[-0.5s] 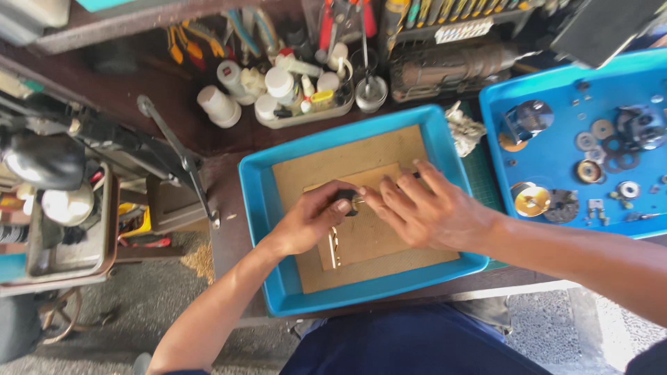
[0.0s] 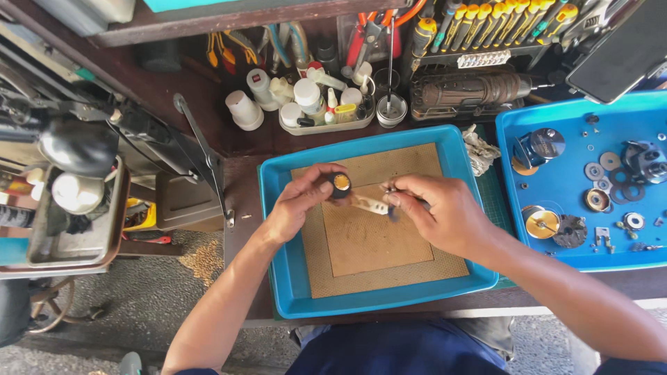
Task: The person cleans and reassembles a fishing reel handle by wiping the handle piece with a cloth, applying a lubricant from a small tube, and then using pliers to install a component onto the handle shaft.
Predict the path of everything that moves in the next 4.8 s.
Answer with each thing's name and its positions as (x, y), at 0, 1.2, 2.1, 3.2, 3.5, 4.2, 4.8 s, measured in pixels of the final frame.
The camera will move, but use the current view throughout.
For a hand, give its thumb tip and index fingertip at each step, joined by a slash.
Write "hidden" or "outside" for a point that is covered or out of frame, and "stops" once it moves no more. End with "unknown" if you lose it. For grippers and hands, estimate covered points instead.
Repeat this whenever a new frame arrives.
gold reel handle with black knob: (352, 196) (359, 200) (322, 200) (296, 178) (298, 188) (386, 180) (423, 177)
small dark-handled pliers: (406, 194) (390, 218) (215, 34) (221, 33) hidden hidden hidden
left hand: (326, 180)/(345, 169) (353, 207)/(350, 174) (317, 186)/(299, 167) (310, 184)/(289, 165) (314, 185)/(299, 160) (369, 130)/(395, 144) (412, 147)/(428, 151)
right hand: (393, 197)/(390, 196) (398, 218)/(401, 210) (223, 40)/(223, 35) (232, 40)/(234, 32) (278, 129)/(278, 122) (483, 153)/(476, 137) (459, 184)/(460, 179)

